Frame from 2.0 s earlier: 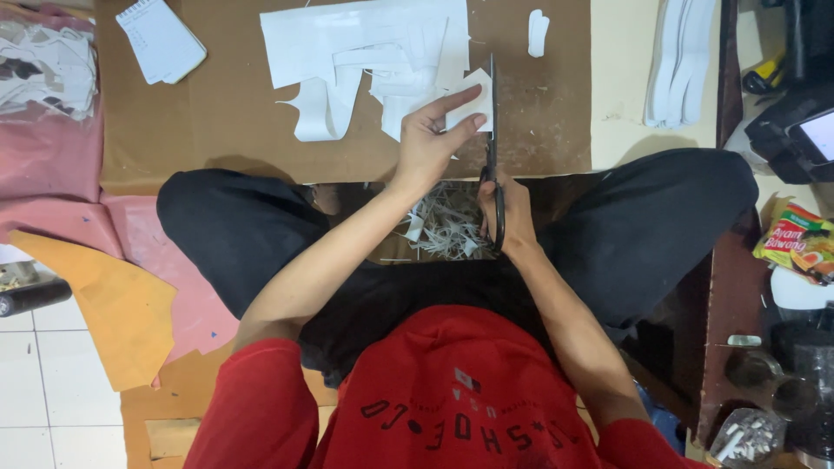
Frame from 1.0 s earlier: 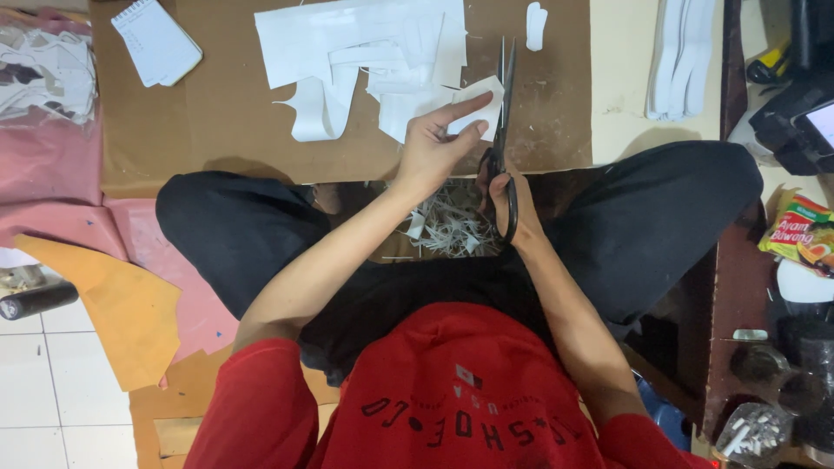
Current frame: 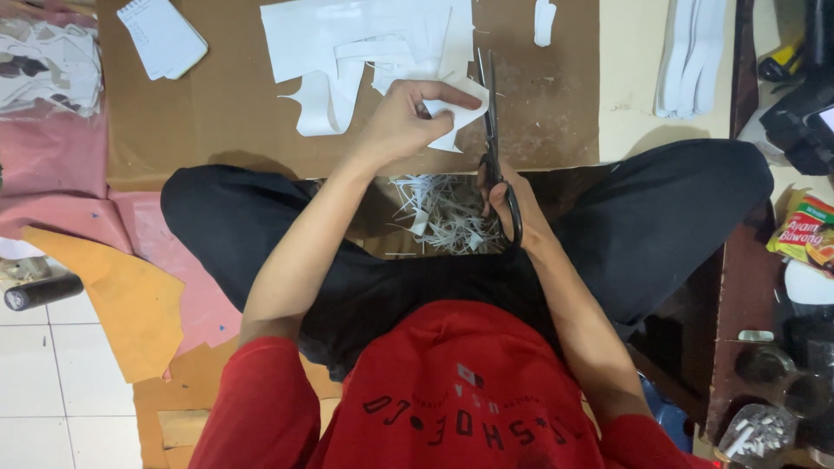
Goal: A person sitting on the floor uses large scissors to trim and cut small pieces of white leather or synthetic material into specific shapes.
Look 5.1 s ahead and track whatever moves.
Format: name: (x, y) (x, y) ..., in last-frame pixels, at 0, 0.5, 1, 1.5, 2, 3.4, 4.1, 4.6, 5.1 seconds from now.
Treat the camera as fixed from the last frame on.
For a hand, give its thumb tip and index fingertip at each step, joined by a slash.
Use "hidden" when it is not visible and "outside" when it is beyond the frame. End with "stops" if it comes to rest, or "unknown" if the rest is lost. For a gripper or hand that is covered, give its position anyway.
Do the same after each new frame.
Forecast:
small white leather piece: (463, 102) (455, 105) (474, 83) (465, 82) (464, 78) (481, 74) (479, 72) (488, 98) (486, 100)
left hand: (444, 120)/(472, 109) (435, 124)/(466, 113) (472, 108)/(464, 88) (476, 105)/(471, 77) (470, 101)/(462, 62) (467, 100)/(458, 76) (466, 96)/(461, 68) (479, 119)/(479, 86) (469, 117)/(476, 88)
right hand: (499, 191)/(474, 181) (497, 192)/(475, 186) (498, 185)/(474, 185) (496, 185)/(475, 192) (496, 185)/(479, 198) (485, 183)/(469, 193) (476, 180)/(472, 197) (486, 175)/(475, 189) (494, 176)/(477, 190)

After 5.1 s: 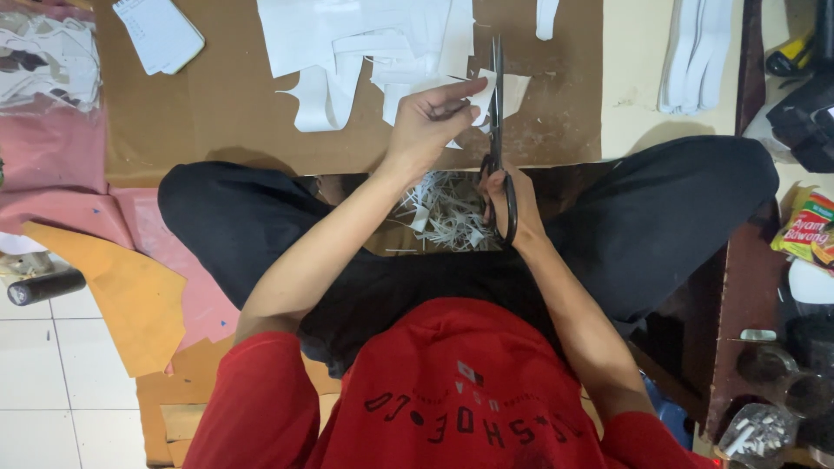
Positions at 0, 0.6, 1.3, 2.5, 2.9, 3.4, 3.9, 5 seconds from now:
large black scissors: (496, 133) (492, 137) (492, 138) (491, 138) (492, 140) (489, 146) (517, 136) (569, 112)
small white leather piece: (491, 98) (483, 111) (475, 100) (466, 100) (459, 94) (460, 75) (462, 59) hidden
small stack of rounded white strips: (546, 18) (546, 18) (546, 18) (546, 18) (546, 18) (546, 18) (546, 18) outside
left hand: (473, 115)/(481, 86) (484, 108)/(483, 109) (476, 98)/(479, 103) (480, 106)/(480, 106) (472, 100)/(475, 104) (467, 93)/(462, 107) (469, 89)/(459, 87) (540, 9)/outside
right hand: (498, 175)/(481, 189) (495, 184)/(475, 191) (494, 189)/(480, 197) (501, 184)/(478, 192) (501, 189)/(482, 197) (501, 191)/(484, 202) (524, 176)/(500, 192) (586, 149)/(534, 168)

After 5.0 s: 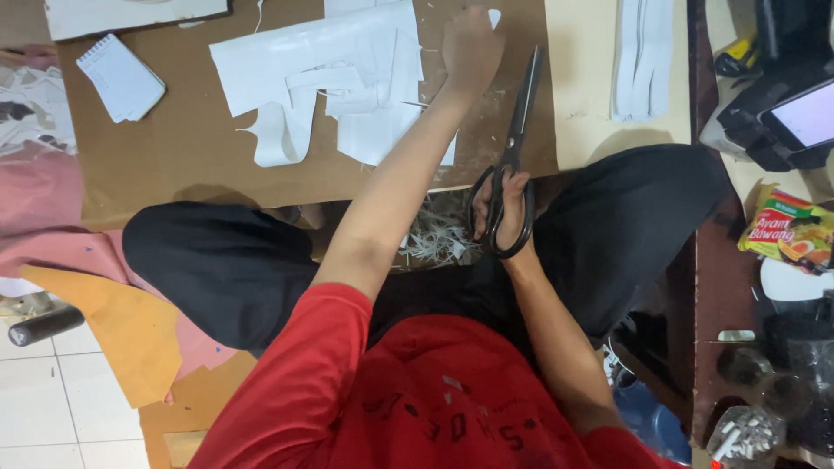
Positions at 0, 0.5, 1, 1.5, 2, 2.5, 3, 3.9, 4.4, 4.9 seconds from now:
small stack of rounded white strips: (494, 18) (474, 13) (450, 8) (448, 10) (445, 13) (441, 17) (415, 59) stops
left hand: (491, 29)/(484, 18) (474, 46)/(483, 8) (452, 16)/(441, 12) (440, 19)/(438, 8) (434, 5)/outside (441, 43)/outside (460, 175)/(451, 166) (425, 72)/(388, 51) (395, 69)/(391, 59) (391, 105)/(410, 91)
right hand: (530, 181)/(488, 197) (522, 183)/(483, 198) (522, 180)/(482, 198) (520, 179)/(481, 198) (520, 179)/(482, 199) (533, 178)/(492, 191) (532, 167)/(489, 192) (520, 164)/(496, 179) stops

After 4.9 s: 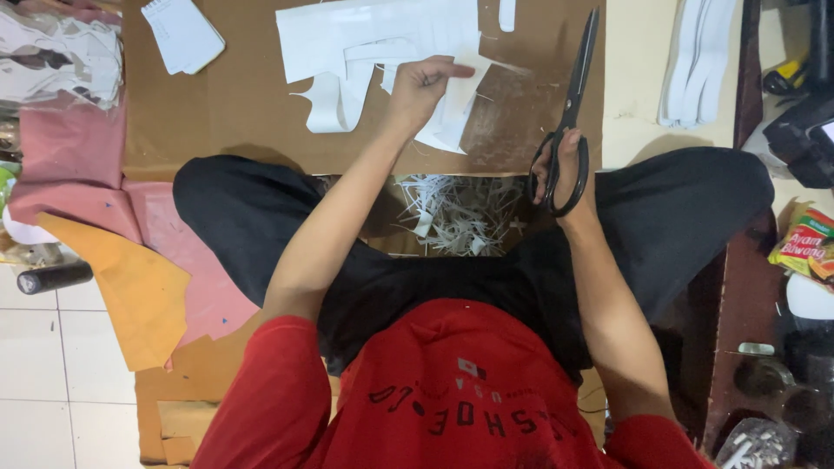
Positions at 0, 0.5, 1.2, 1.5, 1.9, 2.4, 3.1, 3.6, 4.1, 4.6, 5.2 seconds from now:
large black scissors: (571, 111) (572, 113) (561, 117) (555, 118) (472, 161) (467, 143) (470, 144) (467, 134) (481, 123) (513, 114) (583, 74)
large white leather sheet: (366, 39) (366, 39) (385, 30) (392, 34) (398, 39) (381, 59) (379, 60) (371, 70) (353, 64) stops
squarish white leather piece: hidden hidden hidden hidden hidden hidden hidden hidden (436, 83) (434, 78) (471, 96)
left hand: (447, 86)/(468, 73) (413, 71)/(427, 65) (406, 31)/(389, 9) (417, 29)/(402, 1) (409, 51)/(409, 27) (430, 80)/(425, 78) (430, 81)/(424, 83) (434, 93)/(422, 94) (395, 58)/(395, 24) (433, 70)/(421, 58) (478, 43)/(489, 34)
right hand: (582, 134)/(544, 157) (587, 138)/(545, 164) (571, 139)/(539, 165) (560, 143)/(531, 171) (490, 188)/(467, 200) (485, 173)/(452, 177) (478, 171)/(474, 190) (473, 157)/(468, 177) (475, 151)/(478, 174) (509, 148)/(498, 168) (512, 116)/(536, 101)

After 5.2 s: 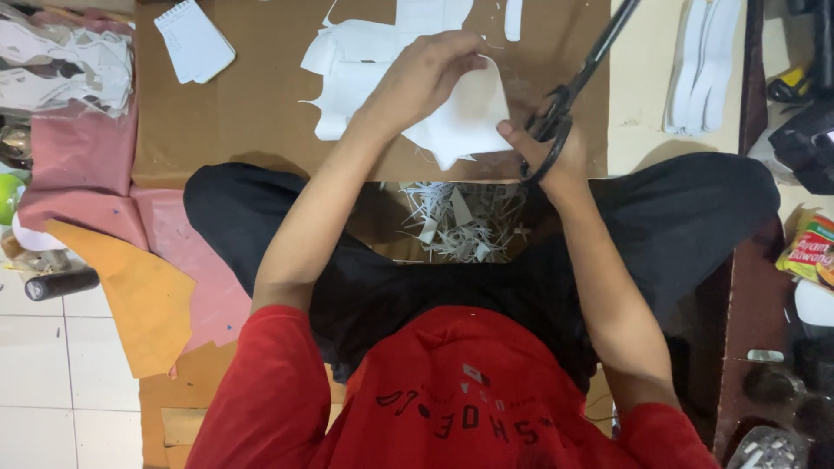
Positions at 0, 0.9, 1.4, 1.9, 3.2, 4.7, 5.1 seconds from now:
large black scissors: (573, 89) (622, 67) (469, 160) (471, 150) (491, 206) stops
squarish white leather piece: (467, 111) (502, 61) (465, 38) (471, 72) (498, 131) (498, 130) (505, 144)
left hand: (472, 62)/(482, 53) (468, 105)/(467, 67) (439, 75)/(429, 26) (454, 105)/(450, 62) (475, 170)/(475, 135) (475, 173)/(471, 129) (482, 179)/(480, 134)
right hand: (506, 129)/(530, 115) (533, 94)/(556, 98) (469, 188)/(460, 190) (472, 172)/(465, 198) (494, 236)/(481, 247) (485, 232)/(484, 251) (490, 232)/(484, 243)

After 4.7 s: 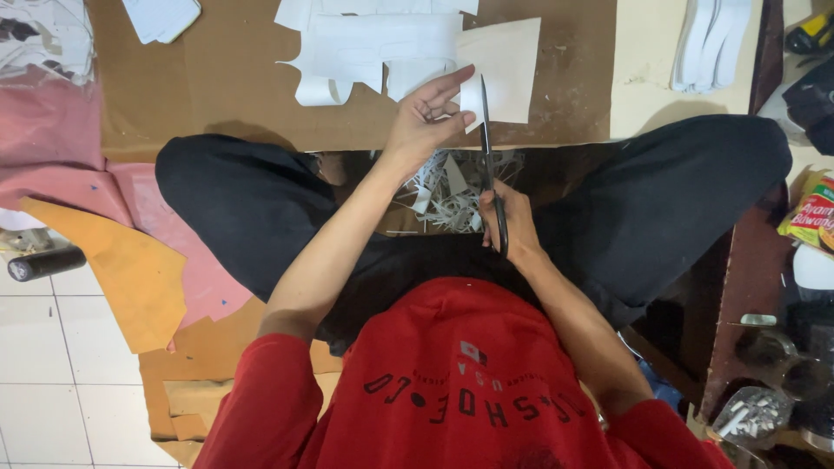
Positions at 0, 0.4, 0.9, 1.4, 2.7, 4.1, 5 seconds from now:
large black scissors: (490, 162) (492, 156) (495, 149) (496, 143) (503, 126) stops
squarish white leather piece: (498, 73) (505, 90) (508, 84) (505, 81) (498, 78) (483, 68) (477, 60)
left hand: (471, 124)/(467, 71) (478, 131)/(477, 77) (482, 122)/(481, 72) (483, 123)/(481, 63) (488, 80)/(490, 87) (494, 73)/(495, 81) (483, 68)/(486, 73)
right hand: (481, 191)/(480, 211) (487, 192)/(481, 203) (490, 176)/(486, 203) (488, 169)/(486, 197) (511, 157)/(487, 174) (504, 157)/(489, 176) (506, 159)/(492, 182)

